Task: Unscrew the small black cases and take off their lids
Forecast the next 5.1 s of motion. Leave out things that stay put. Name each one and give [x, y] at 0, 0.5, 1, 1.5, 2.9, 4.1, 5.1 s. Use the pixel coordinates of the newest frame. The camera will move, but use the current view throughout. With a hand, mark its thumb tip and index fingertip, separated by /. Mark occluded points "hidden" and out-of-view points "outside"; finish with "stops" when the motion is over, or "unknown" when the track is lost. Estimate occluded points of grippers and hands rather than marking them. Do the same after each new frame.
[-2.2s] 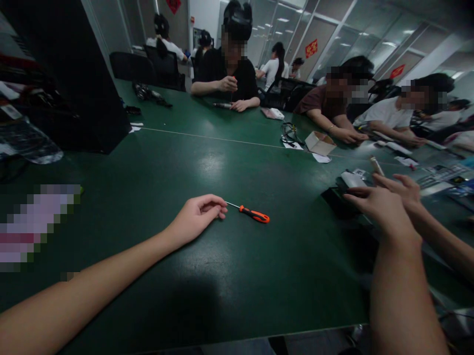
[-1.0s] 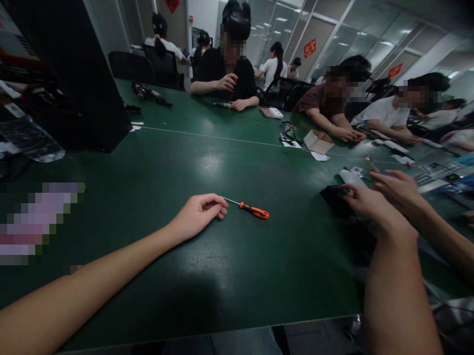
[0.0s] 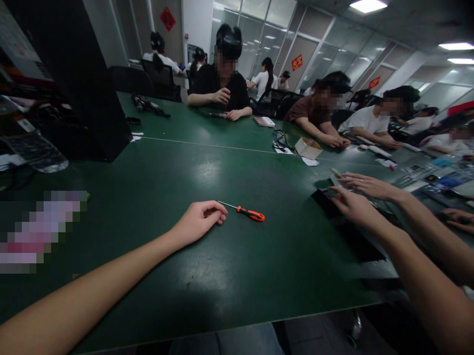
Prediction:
orange and black screwdriver: [247, 212] [247, 212] [247, 212] [267, 199] [249, 183] [238, 183] [258, 196]
small black case with circuit board: [363, 245] [340, 244] [229, 229] [229, 224] [227, 221] [228, 221] [223, 221]
flat black case lid: hidden [341, 238] [229, 224] [228, 220] [226, 217] [227, 218] [220, 218]
left hand: [222, 214]/[227, 216] [225, 217]/[230, 217] [232, 234]/[238, 221] [231, 229]/[235, 214] stops

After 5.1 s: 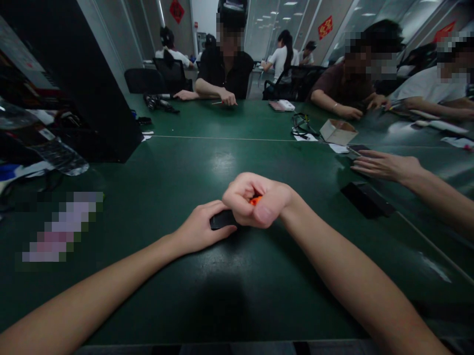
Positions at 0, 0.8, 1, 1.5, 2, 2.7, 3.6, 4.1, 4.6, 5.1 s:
orange and black screwdriver: [254, 202] [261, 189] [252, 178] [252, 176] [256, 176] [244, 188] [237, 197] [228, 198] [237, 205] [230, 184]
right hand: [256, 220]/[258, 210] [272, 199]/[281, 209] [237, 141]/[247, 179] [245, 133]/[253, 177] [254, 121]/[261, 176] [236, 145]/[248, 189] [228, 160]/[251, 199] [212, 166]/[224, 188] [233, 217]/[252, 228] [221, 154]/[229, 174]

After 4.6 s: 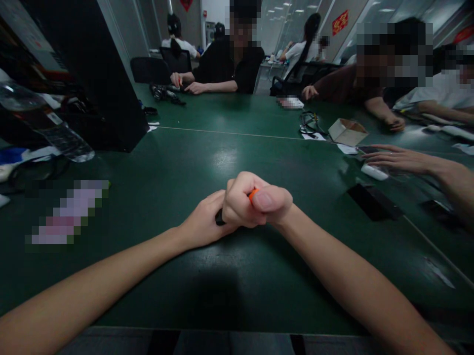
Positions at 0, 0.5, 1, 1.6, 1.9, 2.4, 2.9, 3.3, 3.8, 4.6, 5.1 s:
orange and black screwdriver: [252, 196] [244, 176] [248, 186] [267, 204] [309, 196] [302, 200] [305, 201] [303, 203] [301, 201] [279, 195] [270, 198]
flat black case lid: [239, 215] [240, 216] [239, 218] [240, 213] [240, 213] [237, 215] [236, 217] [235, 217] [235, 214] [231, 216] [230, 212]
right hand: [251, 207]/[264, 221] [238, 143]/[242, 166] [238, 159]/[238, 185] [255, 201]/[260, 206] [303, 182]/[305, 194] [299, 186]/[300, 197] [299, 189]/[300, 199] [298, 191]/[299, 202] [297, 189]/[300, 199] [278, 184]/[279, 189] [271, 194]/[270, 193]

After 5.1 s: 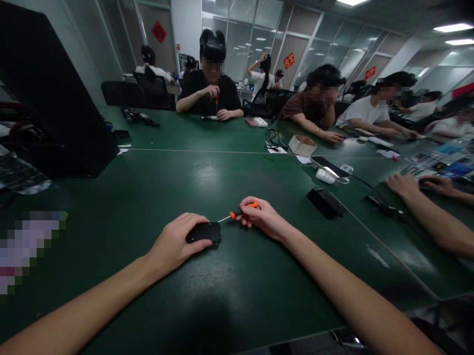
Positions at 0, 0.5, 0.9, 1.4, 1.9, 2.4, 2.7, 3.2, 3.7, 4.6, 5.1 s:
orange and black screwdriver: [241, 212] [230, 226] [227, 226] [228, 223] [235, 215] stops
small black case with circuit board: [204, 236] [205, 240] [202, 238] [205, 237] [201, 236] [198, 238] [265, 250] [358, 234] [359, 246] stops
flat black case lid: [204, 231] [205, 235] [202, 231] [205, 230] [186, 197] [183, 198] [191, 206] [213, 218] [215, 252] [360, 237] [361, 241]
left hand: [210, 240]/[209, 225] [213, 246]/[211, 226] [204, 245]/[200, 225] [206, 243]/[204, 223] [184, 196]/[191, 205] [180, 190]/[190, 206] [190, 199]/[196, 213] [211, 232]/[215, 214] [220, 264]/[223, 232] [213, 244]/[218, 246] [213, 246]/[218, 248]
right hand: [240, 208]/[242, 207] [235, 232]/[225, 224] [231, 232]/[222, 224] [227, 227]/[220, 226] [237, 219]/[235, 215] [204, 254]/[193, 233] [277, 264]/[265, 243] [352, 242]/[353, 223] [233, 262]/[222, 243] [364, 245]/[360, 231] [355, 220]/[357, 228]

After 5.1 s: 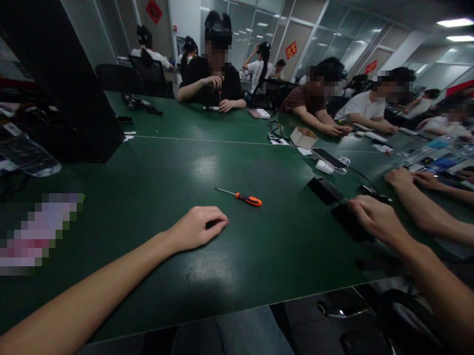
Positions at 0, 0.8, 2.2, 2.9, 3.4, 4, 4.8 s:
orange and black screwdriver: [244, 198] [244, 198] [210, 213] [245, 191] [249, 198] [267, 176] [250, 177]
small black case: [325, 191] [325, 191] [222, 191] [221, 191] [221, 193] [220, 212] [221, 214]
left hand: [225, 225]/[230, 227] [226, 227]/[230, 229] [213, 206]/[213, 186] [210, 199]/[209, 186] [212, 201]/[212, 188] [222, 217]/[220, 203] [224, 219]/[223, 206]
right hand: [351, 203]/[352, 211] [360, 194]/[358, 202] [216, 227]/[213, 208] [250, 178]/[241, 181] [244, 179]/[234, 185] [274, 172]/[271, 165] [250, 181]/[247, 166]

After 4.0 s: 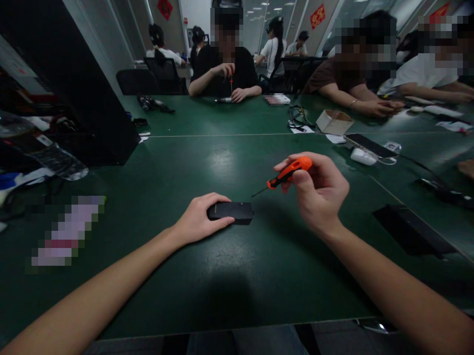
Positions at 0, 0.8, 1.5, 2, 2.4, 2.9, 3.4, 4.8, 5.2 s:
orange and black screwdriver: [283, 176] [262, 179] [265, 177] [262, 179] [261, 179] [258, 181] [250, 189] [234, 188] [224, 190]
small black case: [231, 213] [233, 215] [232, 215] [231, 214] [232, 215] [232, 215] [232, 215] [238, 217] [240, 217]
left hand: [233, 219]/[231, 204] [235, 221]/[234, 206] [235, 221]/[233, 206] [235, 221]/[232, 206] [234, 221]/[232, 206] [234, 221]/[233, 205] [234, 222]/[236, 205] [231, 211]/[238, 214] [235, 211]/[230, 213]
right hand: [293, 171]/[289, 161] [262, 182]/[258, 164] [251, 187]/[249, 176] [257, 184]/[238, 175] [256, 183]/[237, 174] [240, 182]/[253, 178] [234, 190]/[246, 186] [225, 194]/[204, 169] [224, 197]/[212, 181]

